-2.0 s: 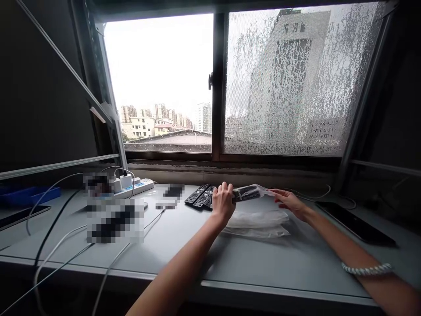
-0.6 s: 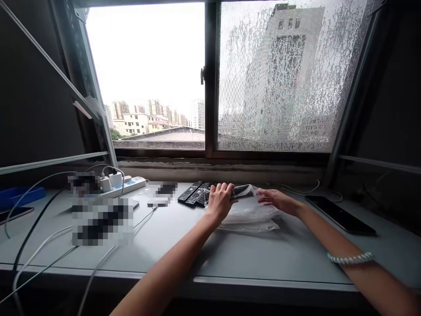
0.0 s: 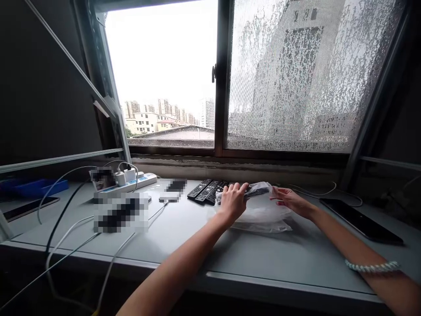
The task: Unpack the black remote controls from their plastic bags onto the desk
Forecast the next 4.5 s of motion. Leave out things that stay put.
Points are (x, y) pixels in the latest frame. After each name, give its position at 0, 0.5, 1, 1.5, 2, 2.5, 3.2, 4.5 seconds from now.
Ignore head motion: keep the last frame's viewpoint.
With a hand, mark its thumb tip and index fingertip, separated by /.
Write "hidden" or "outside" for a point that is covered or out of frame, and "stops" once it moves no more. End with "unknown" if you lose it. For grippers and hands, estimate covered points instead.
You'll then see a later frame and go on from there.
black remote control: (246, 193) (246, 194) (246, 193) (247, 190) (256, 187) (271, 188) (255, 193) (227, 190)
clear plastic sleeve: (251, 191) (253, 191) (254, 192) (252, 190) (248, 188) (237, 168) (264, 205) (258, 203)
left hand: (249, 198)/(248, 185) (258, 201)/(248, 188) (256, 201)/(248, 188) (253, 198)/(244, 187) (245, 190)/(234, 190) (220, 168)/(222, 177) (247, 198)/(245, 200) (232, 192)/(228, 190)
right hand: (272, 190)/(269, 195) (271, 194)/(267, 194) (270, 192)/(267, 194) (270, 192)/(266, 192) (277, 185)/(275, 184) (292, 187)/(288, 185) (278, 184)/(266, 190) (274, 193)/(272, 186)

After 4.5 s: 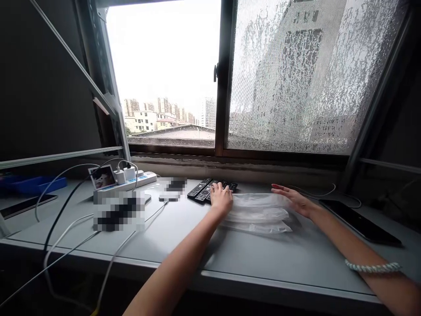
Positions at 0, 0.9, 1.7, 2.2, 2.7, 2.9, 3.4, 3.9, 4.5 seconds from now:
clear plastic sleeve: (258, 203) (251, 205) (250, 214) (253, 216) (252, 210) (252, 214) (255, 220) (258, 216) (254, 214)
stack of clear plastic bags: (256, 222) (256, 222) (256, 222) (256, 222) (256, 222) (256, 222) (261, 231) (259, 227) (255, 220)
left hand: (232, 191)/(228, 190) (229, 194)/(216, 186) (237, 182)/(234, 187) (252, 213)/(244, 209) (248, 199)/(246, 200) (257, 208)/(248, 205) (255, 241)/(254, 212) (252, 242)/(253, 199) (252, 237)/(255, 203)
right hand: (274, 194)/(272, 186) (272, 193)/(266, 184) (262, 208)/(259, 204) (262, 209)/(259, 205) (262, 202)/(258, 204) (263, 207)/(261, 209) (266, 220)/(256, 212) (263, 207)/(256, 200) (262, 212)/(254, 204)

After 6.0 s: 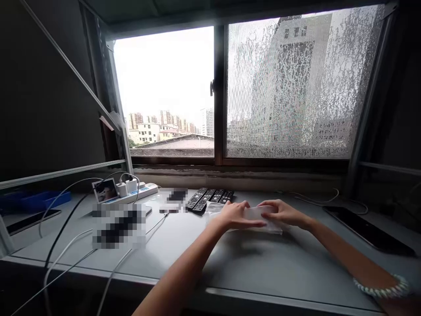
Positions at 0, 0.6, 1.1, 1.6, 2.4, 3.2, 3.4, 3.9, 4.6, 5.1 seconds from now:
black remote control: (226, 198) (226, 198) (226, 198) (226, 198) (226, 198) (226, 198) (226, 198) (228, 201) (223, 192) (247, 197)
clear plastic sleeve: (252, 216) (262, 189) (273, 199) (271, 198) (273, 199) (274, 198) (275, 199) (274, 199) (265, 196) (261, 213)
stack of clear plastic bags: (250, 220) (262, 193) (274, 204) (271, 202) (275, 204) stops
left hand: (262, 224)/(250, 214) (230, 192)/(224, 189) (237, 207)/(232, 203) (233, 210)/(224, 202) (229, 208)/(223, 202) (233, 210)/(230, 203) (235, 212)/(231, 204) (236, 211)/(229, 203) (229, 193)/(220, 184) (253, 206)/(248, 189)
right hand: (261, 215)/(256, 211) (280, 192)/(279, 190) (288, 203)/(289, 198) (280, 208)/(278, 203) (286, 203)/(284, 204) (283, 204)/(284, 207) (285, 206)/(282, 202) (286, 203)/(282, 205) (272, 200)/(267, 199) (261, 202)/(254, 205)

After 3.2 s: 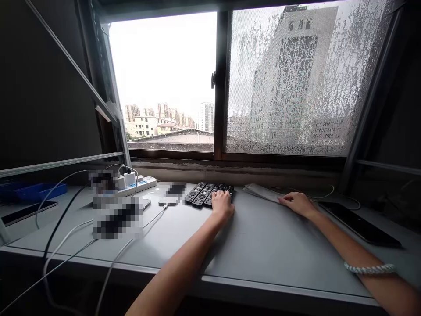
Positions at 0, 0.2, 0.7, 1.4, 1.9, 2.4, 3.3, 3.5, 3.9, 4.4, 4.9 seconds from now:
black remote control: (226, 192) (226, 192) (227, 194) (224, 185) (247, 190) (266, 187) (279, 187) (278, 187) (281, 193) (275, 196) (275, 190)
clear plastic sleeve: (271, 193) (272, 194) (272, 194) (263, 191) (258, 207) (250, 203) (231, 198) (232, 200) (230, 202) (217, 198) (210, 199)
left hand: (232, 204)/(228, 197) (234, 206)/(229, 198) (234, 205)/(227, 198) (228, 187)/(219, 178) (251, 200)/(246, 184) (253, 198)/(249, 186) (218, 190)/(223, 193) (222, 201)/(228, 193) (251, 216)/(254, 209) (240, 209)/(239, 209) (235, 208)/(238, 211)
right hand: (280, 199)/(281, 202) (282, 201)/(279, 197) (283, 198)/(278, 200) (270, 194)/(265, 194) (259, 196)/(252, 200) (268, 188)/(263, 191) (272, 188)/(271, 187) (272, 190)/(271, 190) (274, 184)/(275, 189) (275, 185)/(278, 191) (280, 182)/(282, 189)

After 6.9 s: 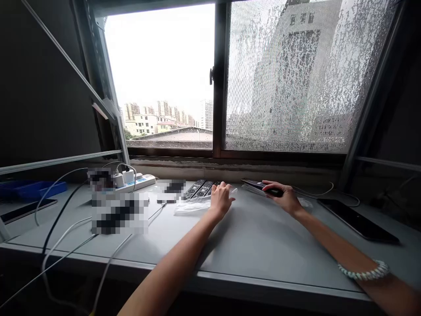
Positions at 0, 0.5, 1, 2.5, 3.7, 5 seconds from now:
black remote control: (263, 187) (264, 182) (265, 181) (267, 175) (260, 191) (239, 205)
clear plastic sleeve: (203, 204) (205, 205) (205, 204) (204, 203) (205, 210) (211, 209)
left hand: (235, 197)/(233, 191) (238, 189)/(235, 193) (237, 189)/(235, 195) (236, 190)/(232, 185) (242, 202)/(238, 200) (249, 209)/(245, 202)
right hand: (266, 194)/(263, 191) (273, 189)/(263, 185) (269, 184)/(268, 176) (275, 182)/(273, 173) (279, 178)/(274, 181) (259, 199)/(248, 192)

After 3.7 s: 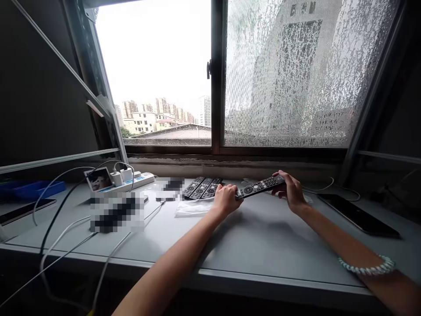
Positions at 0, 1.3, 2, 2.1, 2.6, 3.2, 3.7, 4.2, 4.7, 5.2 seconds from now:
black remote control: (259, 187) (238, 201) (234, 205) (237, 203) (240, 194) (234, 204) (233, 204) (249, 194) (245, 190) (242, 198)
clear plastic sleeve: (204, 207) (210, 206) (214, 208) (219, 208) (230, 198) (240, 204) (240, 204) (254, 192) (250, 190) (249, 198)
left hand: (241, 198)/(237, 197) (248, 205)/(244, 199) (257, 210)/(250, 193) (252, 208)/(247, 193) (253, 203)/(244, 191) (265, 211)/(259, 196) (267, 211)/(262, 191) (257, 202)/(258, 183) (250, 201)/(252, 188) (250, 205)/(251, 198)
right hand: (278, 174)/(274, 177) (258, 196)/(247, 189) (254, 196)/(247, 192) (256, 192)/(250, 189) (263, 191)/(254, 186) (262, 205)/(250, 193) (259, 203)/(250, 195) (267, 184)/(263, 180) (265, 188)/(262, 183) (271, 182)/(267, 181)

